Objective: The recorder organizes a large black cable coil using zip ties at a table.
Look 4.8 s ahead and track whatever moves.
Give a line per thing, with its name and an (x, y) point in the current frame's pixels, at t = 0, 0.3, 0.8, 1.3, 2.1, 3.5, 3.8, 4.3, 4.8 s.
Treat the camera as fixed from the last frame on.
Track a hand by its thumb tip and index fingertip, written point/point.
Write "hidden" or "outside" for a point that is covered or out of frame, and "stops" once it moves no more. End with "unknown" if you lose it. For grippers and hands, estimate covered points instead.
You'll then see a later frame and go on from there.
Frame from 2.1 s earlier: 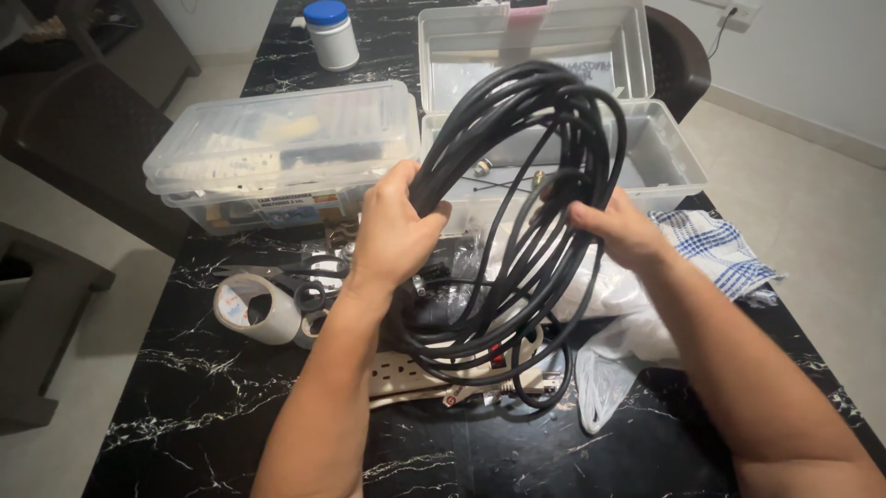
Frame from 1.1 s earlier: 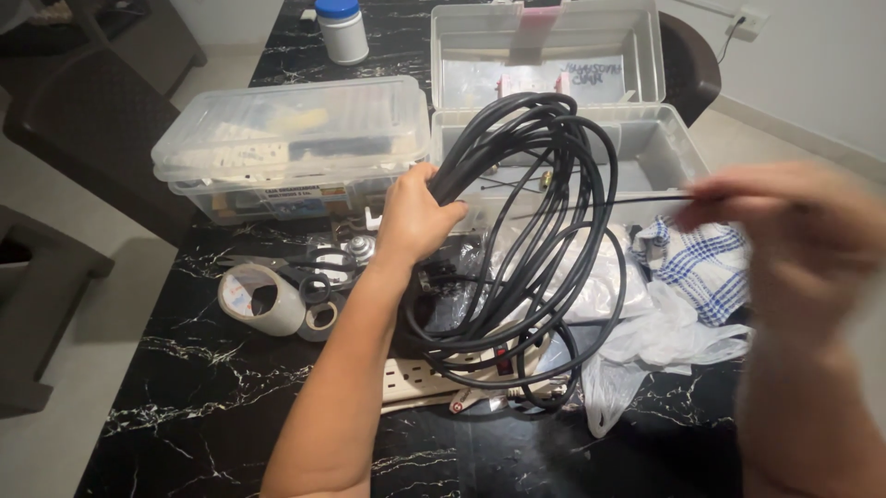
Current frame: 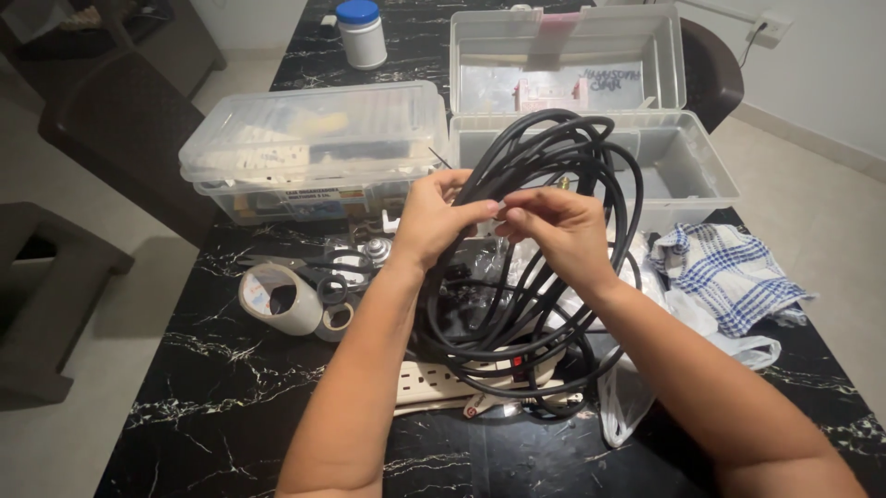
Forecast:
black zip tie: (478, 198) (467, 167) (488, 192) (505, 203) (466, 184) (627, 241) (602, 236) (585, 251) (506, 223)
left hand: (494, 207)/(490, 183) (462, 180)/(451, 159) (473, 183)/(475, 180) (492, 205)/(496, 197) (473, 189)/(474, 178) (485, 226)/(481, 192) (482, 226)/(478, 193) (479, 228)/(473, 185) (496, 241)/(488, 197)
right hand: (514, 210)/(507, 201) (505, 211)/(504, 207) (503, 213)/(507, 204) (524, 207)/(517, 202) (524, 209)/(519, 209) (639, 242)/(656, 231) (579, 242)/(594, 236) (574, 261)/(579, 257) (527, 240)/(541, 240)

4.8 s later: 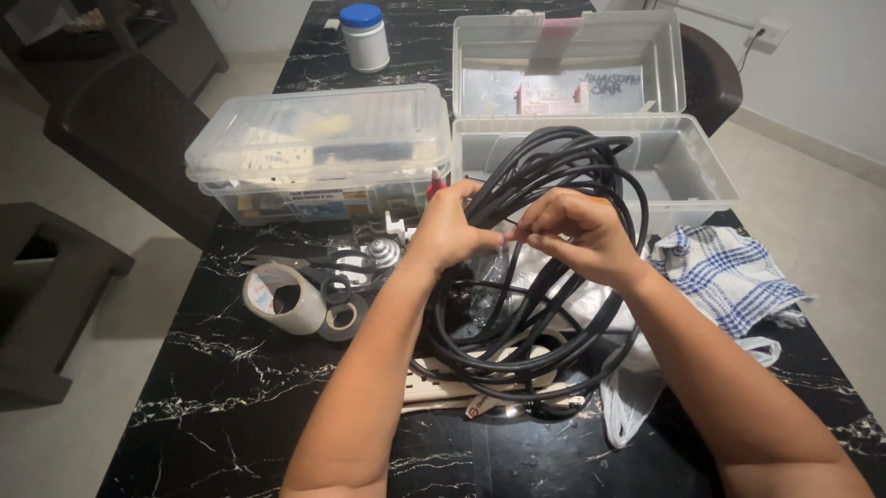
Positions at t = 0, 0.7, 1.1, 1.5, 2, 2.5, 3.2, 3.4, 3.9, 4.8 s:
black zip tie: (509, 223) (498, 207) (472, 162) (471, 173) (492, 217) (515, 238) (510, 238) (516, 242) (503, 241) (502, 243)
left hand: (499, 241)/(491, 198) (467, 190)/(466, 175) (474, 189)/(479, 172) (482, 188)/(482, 182) (492, 191)/(499, 182) (496, 228)/(497, 220) (501, 231)/(491, 224) (505, 237)/(497, 235) (485, 231)/(482, 227) (482, 233)/(479, 229)
right hand: (530, 240)/(545, 240) (519, 215)/(514, 210) (507, 245)/(510, 240) (513, 255)/(517, 252) stops

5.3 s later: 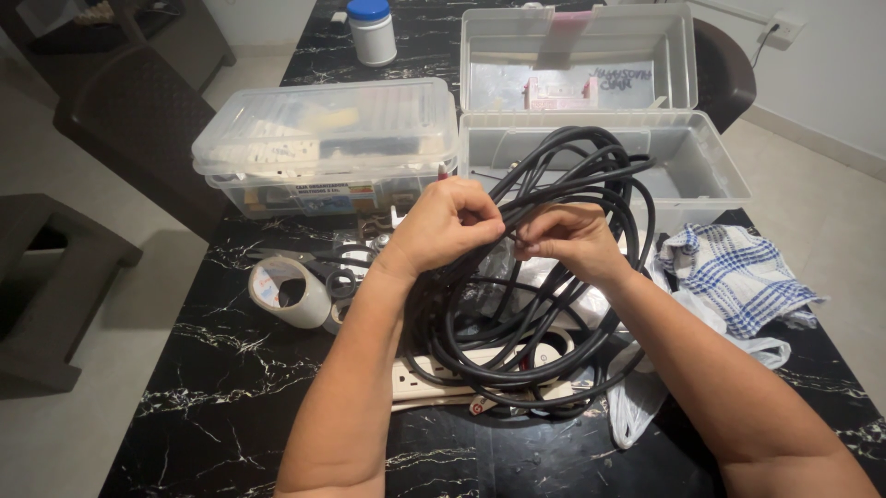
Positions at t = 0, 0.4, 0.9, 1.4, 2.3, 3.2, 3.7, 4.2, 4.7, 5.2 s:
black zip tie: (515, 238) (510, 225) (507, 227) (504, 227) (510, 228) (545, 236) (515, 238) (508, 243) (507, 246) (510, 235)
left hand: (499, 227)/(495, 222) (490, 204)/(485, 210) (491, 214)/(486, 218) (481, 188)/(479, 195) (490, 241)/(488, 180) (490, 236)/(484, 189) (498, 242)/(488, 198) (499, 244)/(488, 204) (498, 244)/(487, 204) (498, 203)/(496, 181)
right hand: (530, 248)/(532, 241) (525, 237)/(526, 223) (522, 238)/(515, 226) (521, 238)/(512, 227) (523, 234)/(521, 226) (569, 225)/(572, 222) (526, 249)/(536, 246) (515, 249)/(523, 244) (512, 253)/(520, 252) (526, 252)/(520, 246)

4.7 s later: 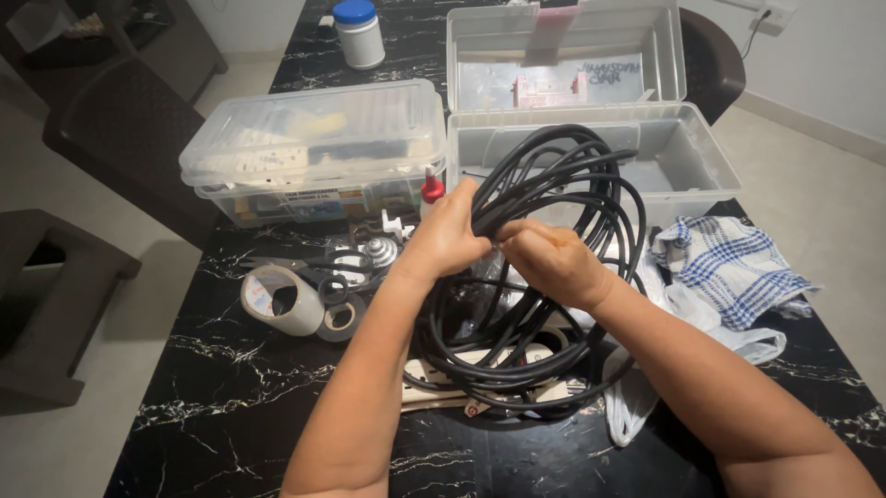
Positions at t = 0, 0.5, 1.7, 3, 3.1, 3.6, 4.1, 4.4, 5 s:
black zip tie: (498, 242) (501, 231) (500, 226) (495, 251) (495, 251) (493, 260) (493, 256) (494, 257) (500, 246)
left hand: (490, 241)/(478, 202) (488, 200)/(486, 179) (489, 223)/(498, 205) (479, 241)/(475, 234) (477, 245)/(472, 237) (475, 253)/(466, 246) (479, 250)/(468, 243) (485, 254)/(473, 246) (483, 273)/(458, 196)
right hand: (503, 249)/(511, 248) (517, 247)/(511, 242) (507, 240)/(514, 227) (499, 266)/(498, 257) (500, 271)/(499, 259) (498, 271)/(498, 259) (500, 265)/(500, 254) (494, 267)/(492, 256) (507, 249)/(511, 234)

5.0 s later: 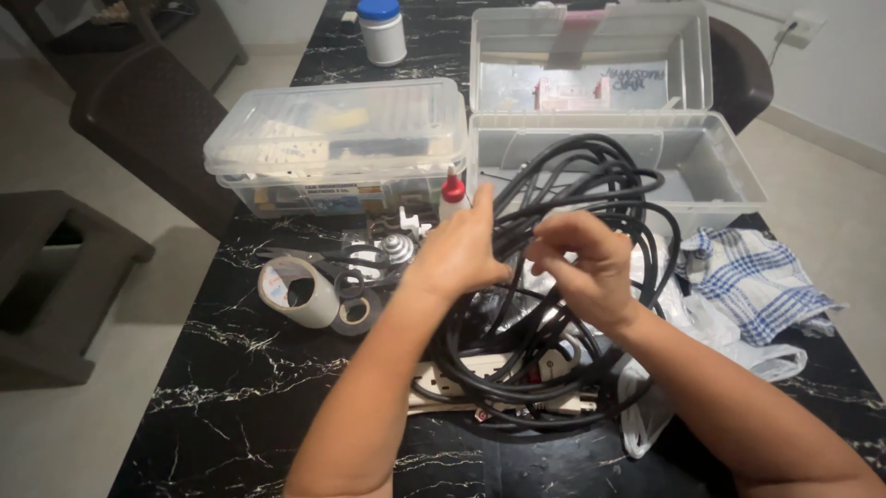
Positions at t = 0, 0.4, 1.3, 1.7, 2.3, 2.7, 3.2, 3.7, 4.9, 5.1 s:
black zip tie: (527, 246) (511, 228) (477, 188) (472, 168) (469, 181) (469, 181) (469, 181) (439, 167) (454, 170) (445, 193)
left hand: (507, 273)/(485, 194) (499, 243)/(486, 207) (520, 248)/(498, 224) (515, 258)/(502, 250) (511, 252)/(494, 246) (510, 246)/(493, 238) (515, 253)/(492, 235) (392, 241)/(394, 230) (405, 253)/(411, 247) (410, 250)/(411, 244)
right hand: (535, 250)/(540, 235) (522, 202)/(528, 183) (489, 186)/(482, 180) (486, 189)/(488, 188) (511, 218)/(503, 163) (609, 386)/(548, 309) (583, 366)/(524, 316) (431, 234)/(433, 236) (451, 238)/(451, 231) (459, 233)/(457, 230)

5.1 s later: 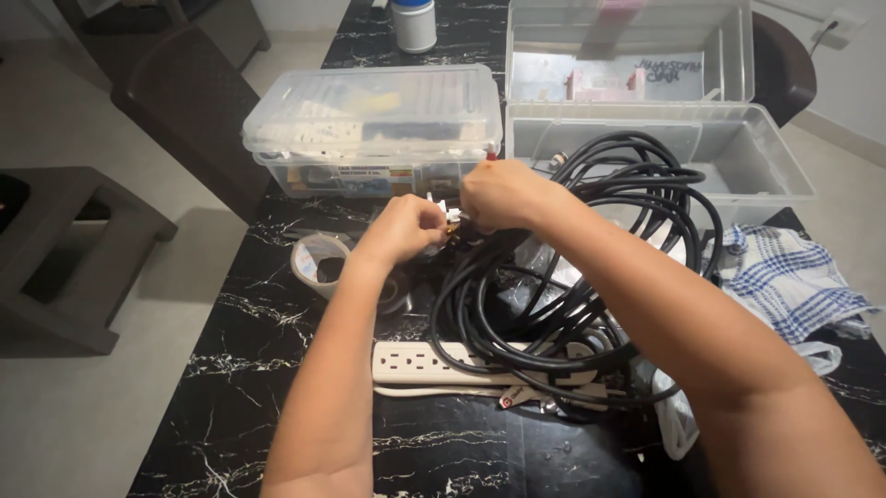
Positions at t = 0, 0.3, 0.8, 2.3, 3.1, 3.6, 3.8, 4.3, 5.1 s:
large black cable coil: (574, 270) (574, 270) (574, 270) (583, 254) (581, 232) (584, 221) (585, 222) (582, 217) (577, 214)
black zip tie: (479, 180) (479, 184) hidden (555, 155) (555, 155) (555, 155) (555, 155) (555, 155) hidden
black zip tie: hidden hidden hidden (607, 245) (647, 289) (675, 320) (678, 322) (639, 332) hidden
left hand: (440, 236)/(441, 231) (445, 241)/(448, 230) (438, 244)/(437, 236) (599, 370)/(577, 269) (587, 312)/(561, 276) (568, 316)/(564, 285) (567, 322)/(577, 281) (571, 315)/(567, 292) (584, 329)/(570, 297)
right hand: (490, 221)/(488, 218) (488, 217)/(486, 212) (487, 183)/(485, 175) (630, 252)/(660, 247) (634, 309)/(651, 263) (605, 284)/(612, 262) (606, 284)/(618, 264) (615, 356)/(624, 313) (700, 280)/(692, 259)

